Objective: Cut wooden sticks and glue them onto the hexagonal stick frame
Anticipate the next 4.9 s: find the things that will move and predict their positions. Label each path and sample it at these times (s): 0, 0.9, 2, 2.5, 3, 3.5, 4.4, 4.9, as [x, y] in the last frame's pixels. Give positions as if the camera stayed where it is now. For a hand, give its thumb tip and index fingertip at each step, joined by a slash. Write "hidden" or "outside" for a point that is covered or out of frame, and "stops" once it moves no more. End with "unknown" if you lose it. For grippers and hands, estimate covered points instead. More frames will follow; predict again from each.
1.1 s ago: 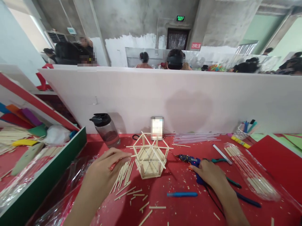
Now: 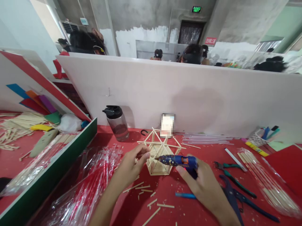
blue hot glue gun: [184, 161] [182, 164] [203, 162] [203, 162] [204, 163] [202, 164] [205, 157] [200, 165]
short wooden stick: [154, 158] [153, 160] [160, 157] [161, 158] [160, 158] [157, 156] [151, 152] [162, 161]
right hand: [179, 166]/[179, 166] [175, 167]/[177, 167] [197, 164]/[201, 168] [197, 164]/[201, 169] [196, 164]/[202, 170] [196, 166]/[201, 172] [209, 169]/[208, 167] [198, 170]/[197, 165]

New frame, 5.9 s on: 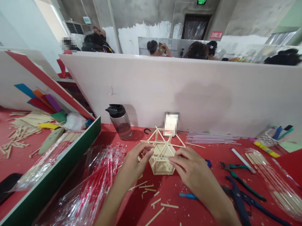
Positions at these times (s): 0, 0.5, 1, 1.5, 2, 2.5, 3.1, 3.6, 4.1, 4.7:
short wooden stick: [162, 158] [161, 158] [161, 157] [161, 157] [162, 159] [161, 159] [161, 158] [161, 158] [161, 159] [169, 175]
right hand: [173, 161]/[168, 165] [171, 162]/[167, 164] [174, 162]/[167, 164] [173, 162]/[167, 162] [170, 162]/[168, 162] [170, 162]/[168, 163] [169, 161]/[168, 164] [170, 161]/[168, 165] [169, 161]/[168, 162] [175, 176]/[174, 178]

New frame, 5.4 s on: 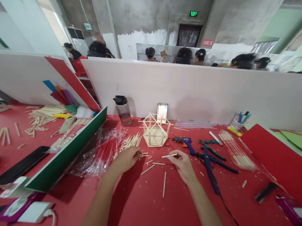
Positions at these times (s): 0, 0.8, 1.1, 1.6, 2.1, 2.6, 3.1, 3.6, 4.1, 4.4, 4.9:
short wooden stick: [169, 156] [169, 164] [172, 166] [202, 146] [176, 156] [177, 156] [177, 156] [177, 155] [177, 155] [174, 157] [169, 159]
thin wooden stick: [164, 185] [164, 185] [164, 185] [164, 185] [164, 185] [164, 185] [164, 185] [164, 185] [138, 143] hidden hidden
left hand: [138, 154]/[140, 156] [169, 150]/[168, 145] [162, 150]/[160, 154] [112, 167]/[113, 170] [147, 168]/[146, 169] [160, 165]/[159, 167] [156, 159]/[154, 161] [153, 164]/[150, 166] [137, 146]/[138, 150] [148, 150]/[147, 154] [169, 164]/[165, 163]
right hand: [168, 157]/[168, 156] [169, 163]/[174, 158] [173, 163]/[178, 158] [203, 146]/[203, 144] [177, 154]/[178, 148] [177, 153]/[177, 148] [179, 153]/[179, 147] [179, 153]/[179, 147] [179, 154]/[179, 147] [174, 156]/[175, 149] [168, 158]/[168, 158]

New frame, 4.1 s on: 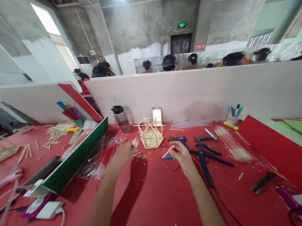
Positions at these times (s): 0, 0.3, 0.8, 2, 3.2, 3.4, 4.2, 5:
short wooden stick: [168, 151] [165, 154] [162, 156] [158, 155] [166, 154] [174, 149] [171, 152] [167, 145]
left hand: [134, 147]/[135, 151] [143, 150]/[143, 154] [162, 161]/[159, 161] [159, 158]/[156, 164] [148, 157]/[149, 161] [132, 146]/[133, 150] unknown
right hand: [168, 149]/[170, 144] [165, 152]/[167, 146] [161, 155]/[161, 156] [161, 151]/[164, 164] [167, 150]/[169, 153] [174, 145]/[177, 149] [170, 146]/[173, 150] [164, 149]/[162, 148]

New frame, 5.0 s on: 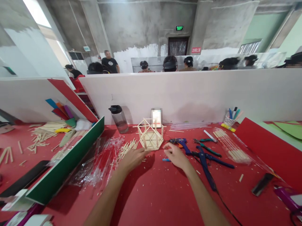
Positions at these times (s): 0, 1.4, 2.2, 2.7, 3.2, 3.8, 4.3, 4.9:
short wooden stick: [168, 148] [156, 142] [156, 144] [154, 143] hidden hidden hidden hidden
left hand: [142, 155]/[150, 151] [144, 153]/[146, 153] [151, 153]/[152, 154] [150, 152]/[153, 152] [151, 152]/[152, 154] [158, 157]/[162, 158] [155, 156]/[159, 155] [144, 157]/[145, 158]
right hand: [165, 151]/[163, 150] [161, 144]/[155, 143] [161, 148]/[158, 148] [158, 148]/[156, 149] [165, 154]/[164, 156] [162, 156]/[161, 158] [157, 154]/[156, 155] [165, 152]/[165, 153]

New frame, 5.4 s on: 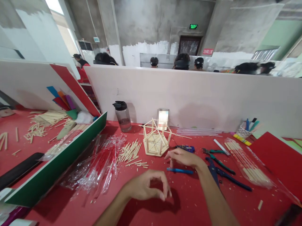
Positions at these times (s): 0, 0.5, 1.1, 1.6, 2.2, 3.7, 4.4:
left hand: [170, 201]/[166, 196] [158, 177]/[156, 173] [141, 155]/[138, 161] [149, 157]/[152, 168] [124, 149]/[126, 151] [139, 136]/[139, 139] unknown
right hand: [165, 154]/[164, 163] [181, 165]/[173, 169] [159, 196]/[158, 214] [145, 191]/[144, 205] [169, 134]/[169, 135] [171, 131]/[171, 133] [167, 128]/[166, 129]

